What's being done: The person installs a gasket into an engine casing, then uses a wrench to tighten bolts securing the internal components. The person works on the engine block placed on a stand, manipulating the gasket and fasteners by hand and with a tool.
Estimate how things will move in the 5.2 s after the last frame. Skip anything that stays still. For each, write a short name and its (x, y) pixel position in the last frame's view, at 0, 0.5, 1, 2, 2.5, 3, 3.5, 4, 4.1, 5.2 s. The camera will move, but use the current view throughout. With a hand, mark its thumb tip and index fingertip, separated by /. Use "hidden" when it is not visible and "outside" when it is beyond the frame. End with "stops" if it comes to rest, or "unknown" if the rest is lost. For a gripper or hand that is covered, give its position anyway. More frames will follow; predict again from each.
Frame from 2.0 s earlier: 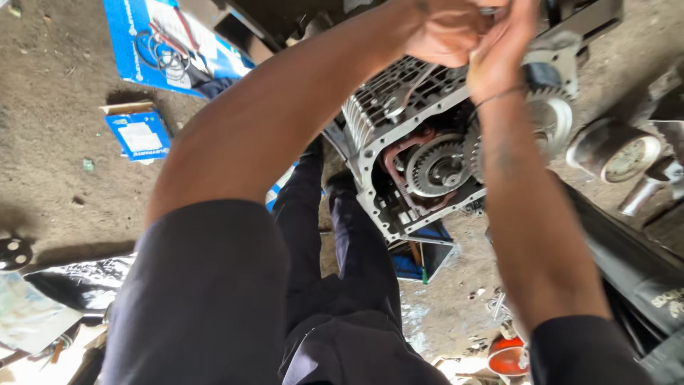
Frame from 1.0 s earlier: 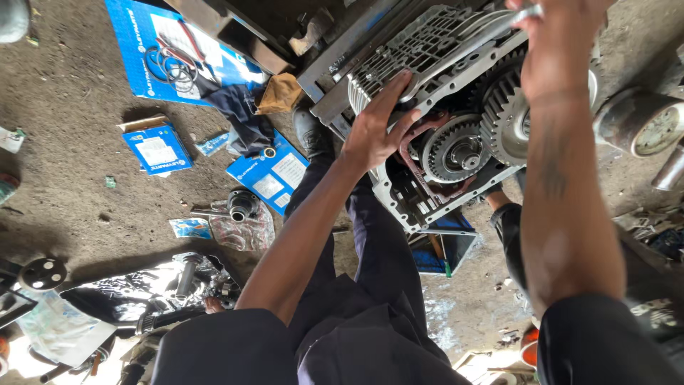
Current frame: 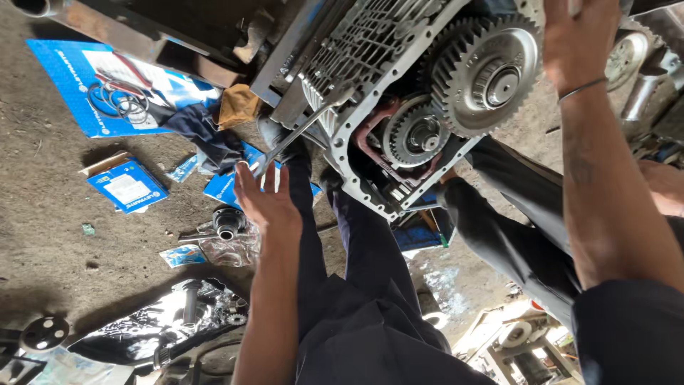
large silver open-end wrench: (299, 130) (296, 95) (438, 21) (309, 124) (275, 150) (282, 125) outside (279, 124) (271, 108) (264, 93)
left hand: (241, 168)/(242, 164) (274, 60)/(281, 66) (457, 22)/(447, 17) (453, 33)/(435, 54) (222, 139)/(238, 117) (217, 115)/(229, 112) outside (237, 131)/(241, 123) (233, 81)/(243, 85) (169, 94)/(212, 87)
right hand: (546, 1)/(534, 10) (510, 16)/(525, 8) (502, 13)/(523, 5) (496, 10)/(515, 4) (491, 3)/outside (486, 9)/(508, 0) (492, 2)/outside (486, 2)/outside (483, 7)/outside (483, 8)/outside

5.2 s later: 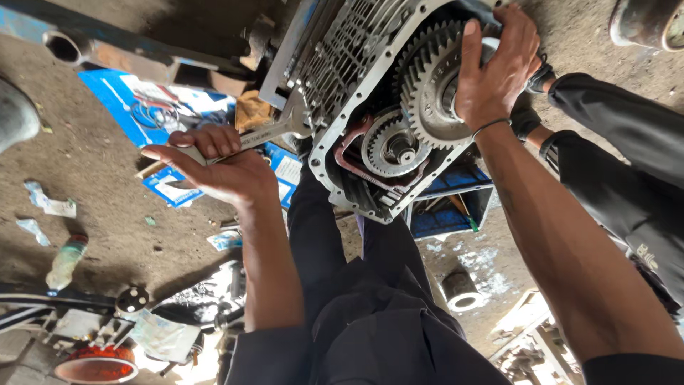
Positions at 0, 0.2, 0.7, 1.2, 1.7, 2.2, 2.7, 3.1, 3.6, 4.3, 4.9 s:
large silver open-end wrench: (240, 142) (251, 148) (265, 161) (275, 157) (288, 151) (286, 145) (292, 102) (306, 84) (316, 84) (315, 89) (313, 82)
left hand: (148, 160)/(189, 145) (168, 170)/(200, 173) (210, 190)/(234, 183) (222, 189)/(245, 182) (235, 186)/(261, 182) (233, 182)/(252, 172) (271, 70)/(274, 76) (312, 19)/(308, 36) (326, 30)/(318, 45) stops
right hand: (471, 29)/(496, 8) (473, 24)/(497, 6) (476, 19)/(496, 3) (474, 20)/(493, 2) (476, 17)/outside (477, 14)/outside (464, 20)/(494, 1) (465, 18)/outside (463, 18)/(495, 0) (468, 17)/outside (468, 14)/outside

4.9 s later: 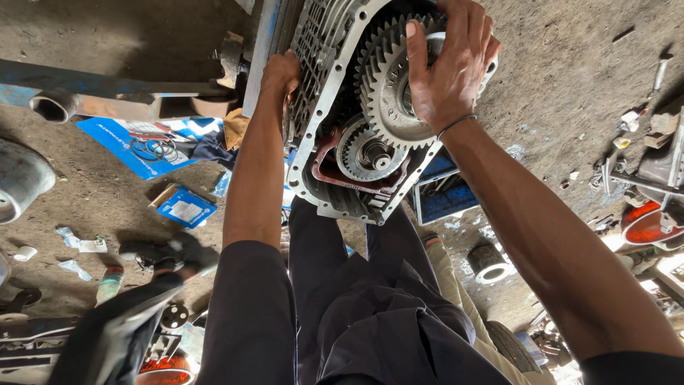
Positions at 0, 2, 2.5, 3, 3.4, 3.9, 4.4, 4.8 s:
large silver open-end wrench: (287, 105) (266, 197) (259, 205) (262, 214) (260, 216) (261, 216) (262, 192) (265, 145)
left hand: (288, 49)/(290, 68) (244, 262)/(247, 221) (248, 244)/(247, 217) (259, 237)/(261, 228) (258, 239)/(256, 220) (260, 236)/(253, 217) (259, 203)/(254, 193) (254, 151)/(249, 136)

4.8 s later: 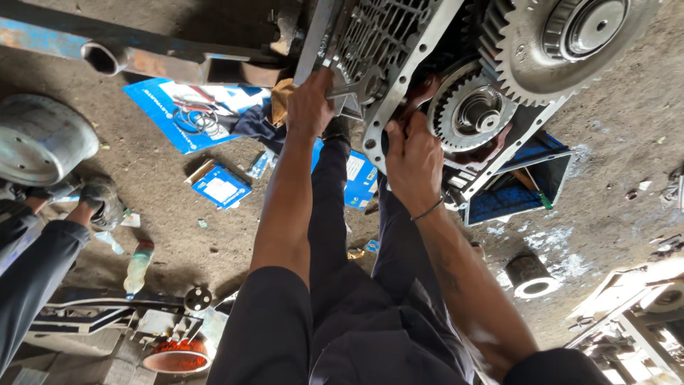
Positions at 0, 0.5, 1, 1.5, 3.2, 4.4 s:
large silver open-end wrench: (342, 91) (346, 60) outside outside hidden hidden
left hand: (330, 96)/(329, 78) (349, 36)/(339, 22) outside/(350, 12) (301, 65)/(302, 62) unknown
right hand: (390, 123)/(403, 128) (385, 119)/(397, 116) (397, 139)/(421, 109) (474, 109)/(486, 86) outside outside

